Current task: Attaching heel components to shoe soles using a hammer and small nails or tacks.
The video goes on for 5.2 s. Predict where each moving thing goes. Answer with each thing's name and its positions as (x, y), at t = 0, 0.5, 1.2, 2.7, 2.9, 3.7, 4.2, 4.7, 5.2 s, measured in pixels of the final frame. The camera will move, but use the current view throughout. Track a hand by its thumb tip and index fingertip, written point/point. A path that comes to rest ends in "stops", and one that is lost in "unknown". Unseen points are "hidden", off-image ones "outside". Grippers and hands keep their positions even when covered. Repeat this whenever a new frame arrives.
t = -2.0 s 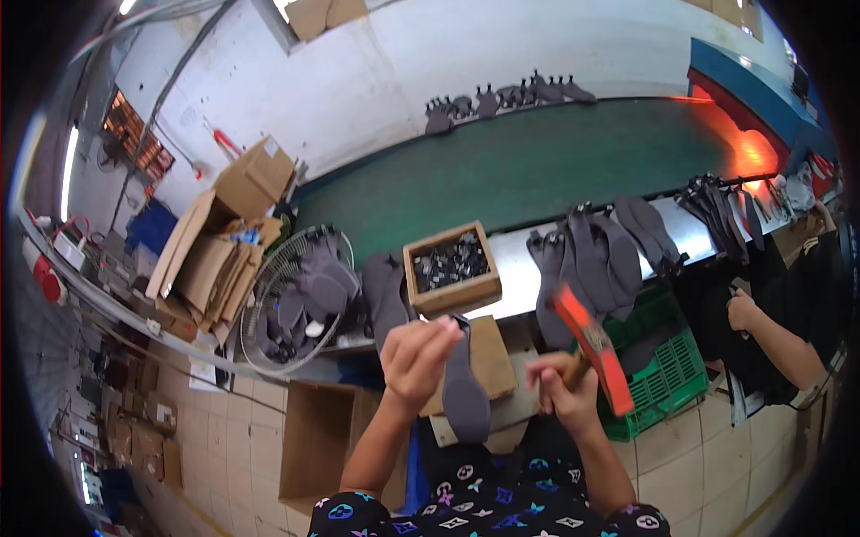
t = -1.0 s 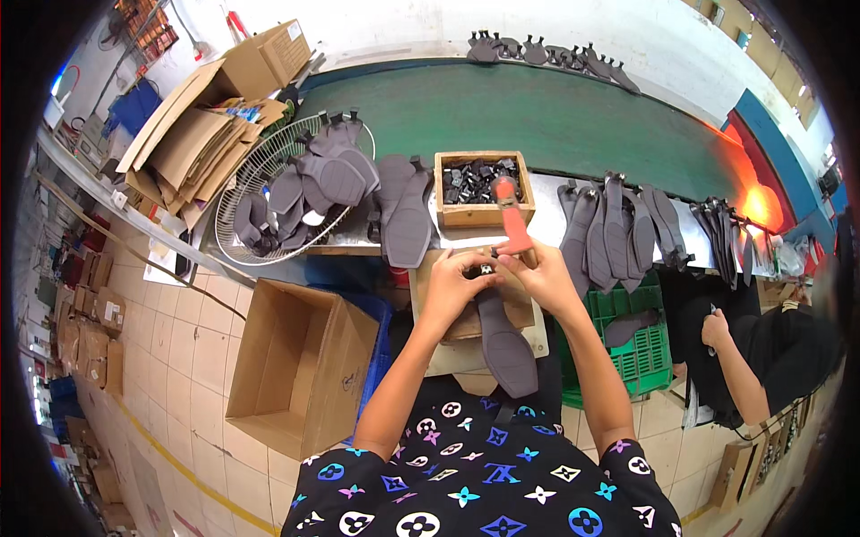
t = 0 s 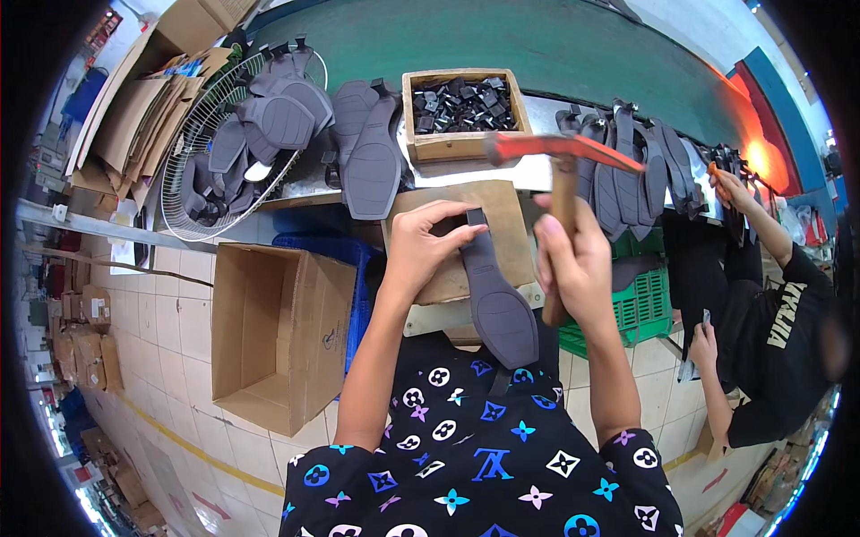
red-headed hammer with wooden handle: (564, 172) (510, 227) (511, 224) (644, 282) (527, 253) (506, 218) (484, 255) stops
dark grey heeled shoe sole: (496, 295) (496, 299) (495, 297) (494, 293) (492, 301) (514, 384) (524, 465) (532, 490) (160, 93)
small black heel tip: (476, 216) hidden hidden (471, 214) (478, 231) (513, 320) (554, 406) (572, 450) (175, 130)
left hand: (473, 232)/(472, 211) (471, 235)/(473, 211) (472, 236)/(473, 212) (482, 260)/(426, 179) (482, 259)/(428, 179) (509, 339)/(520, 318) (542, 426)/(552, 438) (549, 466)/(552, 483) (194, 96)/(195, 107)
right hand: (549, 222)/(536, 204) (522, 282)/(526, 227) (523, 275)/(529, 232) (591, 335)/(607, 282) (534, 295)/(537, 256) (530, 254)/(529, 211) (562, 420)/(537, 388) (569, 454)/(560, 434) (607, 273)/(608, 242)

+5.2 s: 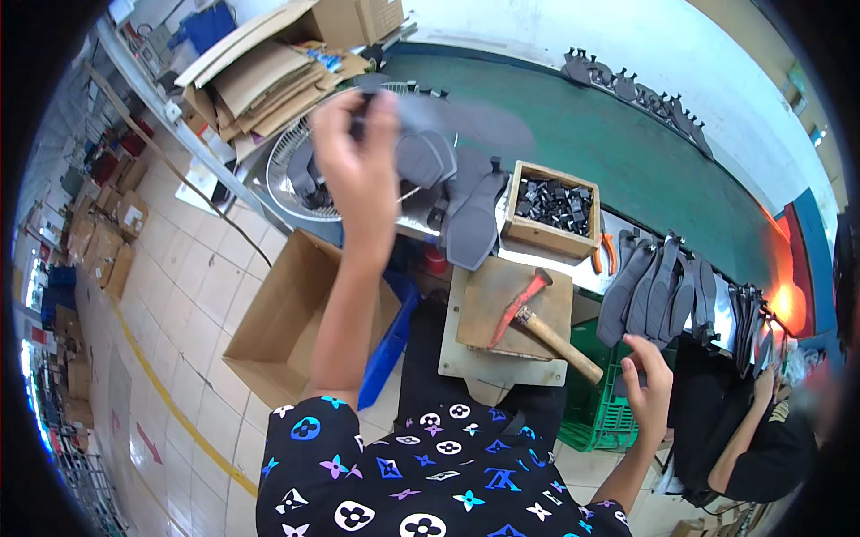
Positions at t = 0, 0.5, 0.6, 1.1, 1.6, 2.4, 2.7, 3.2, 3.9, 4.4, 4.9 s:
red-headed hammer with wooden handle: (535, 325) (535, 325) (535, 325) (535, 325) (535, 325) (535, 325) (551, 340) (658, 382) (621, 406) (636, 383) (627, 382)
dark grey heeled shoe sole: (450, 121) (431, 66) (423, 87) (396, 155) stops
dark grey heeled shoe sole: (662, 289) (662, 289) (662, 289) (662, 289) (655, 268) (538, 293) (527, 359) (526, 361) (505, 345) stops
small black heel tip: (360, 124) (310, 64) (331, 52) hidden hidden hidden hidden hidden hidden hidden hidden
left hand: (392, 109)/(378, 114) (322, 63)/(334, 59) (342, 53)/(354, 50) (392, 121)/(356, 100) (467, 169)/(455, 136) (564, 240)/(563, 207) (535, 283)/(533, 236) (538, 282)/(531, 243) (540, 188)/(534, 183) stops
right hand: (624, 364)/(631, 339) (639, 381)/(634, 378) (640, 380)/(635, 377) (645, 300)/(666, 298) (650, 271)/(666, 272) (573, 296)/(565, 299) (545, 346)/(571, 316) (622, 369)/(629, 363) (595, 393)/(592, 388) (606, 368)/(601, 361) (598, 368)/(593, 362)

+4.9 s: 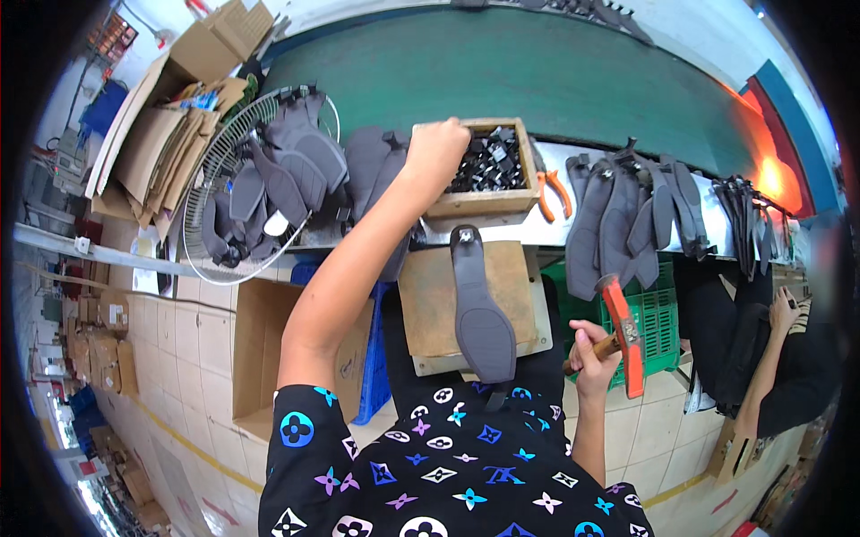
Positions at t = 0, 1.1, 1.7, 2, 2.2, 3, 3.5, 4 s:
red-headed hammer with wooden handle: (618, 340) (724, 495) (673, 409) (663, 385) (615, 342) (498, 227) (472, 279) (498, 303)
dark grey heeled shoe sole: (480, 311) (480, 311) (480, 311) (480, 311) (480, 311) (490, 310) (499, 327) (497, 326)
small black heel tip: hidden (565, 362) (535, 338) (526, 331) (510, 315) (471, 246) hidden hidden
left hand: (458, 144)/(454, 147) (535, 380)/(496, 355) (513, 346)/(496, 311) (505, 331)/(494, 294) (490, 316)/(483, 286) (474, 259)/(465, 242) (474, 277)/(464, 262) (471, 280)/(472, 262)
right hand: (581, 332)/(574, 325) (595, 383)/(585, 354) (538, 358)/(549, 329) (539, 341)/(536, 325) (521, 333)/(523, 309) (487, 252)/(486, 237) (484, 282)/(482, 263) (512, 334)/(514, 298)

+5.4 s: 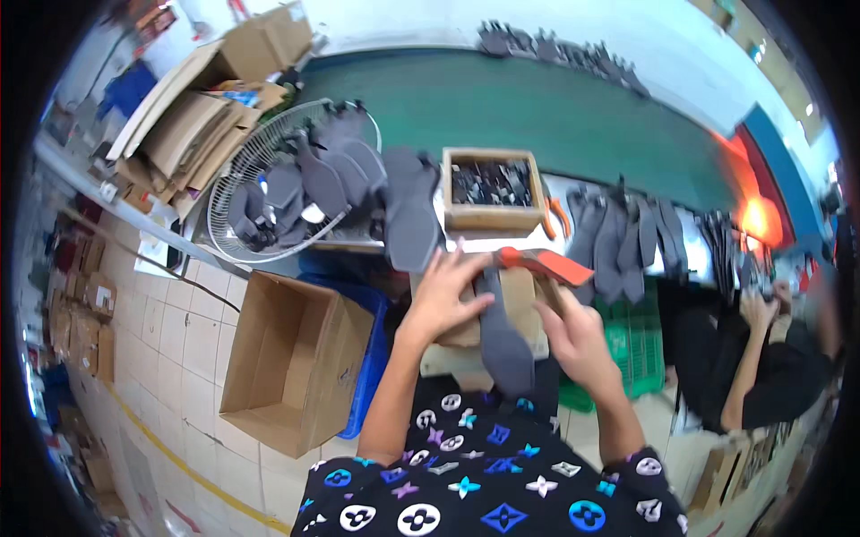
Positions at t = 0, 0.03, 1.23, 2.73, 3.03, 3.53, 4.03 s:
red-headed hammer with wooden handle: (544, 275) (554, 272) (497, 320) (497, 320) (497, 320) (497, 320) (512, 332)
dark grey heeled shoe sole: (501, 336) (502, 335) (535, 455) (320, 153) (334, 145) stops
dark grey heeled shoe sole: (646, 231) (646, 231) (646, 231) (646, 231) (650, 235) (578, 235) (454, 319)
left hand: (490, 289)/(478, 234) (488, 285)/(483, 235) (553, 419)/(558, 442) (310, 156)/(294, 149) (489, 240)/(492, 223) (499, 242)/(483, 198) (433, 288)/(412, 248)
right hand: (553, 309)/(551, 294) (557, 307)/(554, 291) (588, 378)/(539, 403) (616, 305)/(620, 298) (638, 234)/(661, 236) (556, 279)/(598, 232) (523, 349)/(542, 317)

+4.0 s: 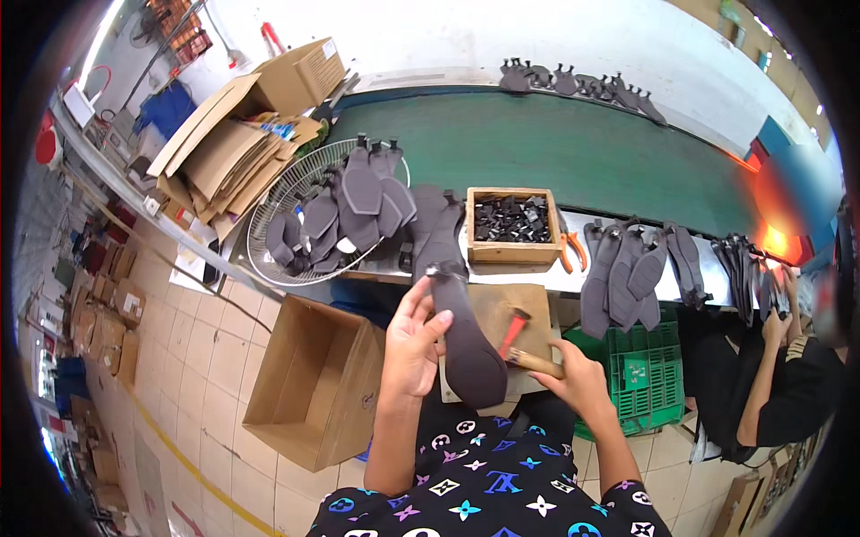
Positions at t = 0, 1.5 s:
red-headed hammer with wooden handle: (527, 358) (627, 408)
dark grey heeled shoe sole: (466, 342) (510, 334)
left hand: (448, 314)/(430, 278) (506, 282)/(477, 247)
right hand: (537, 375)/(556, 344) (594, 411)/(589, 416)

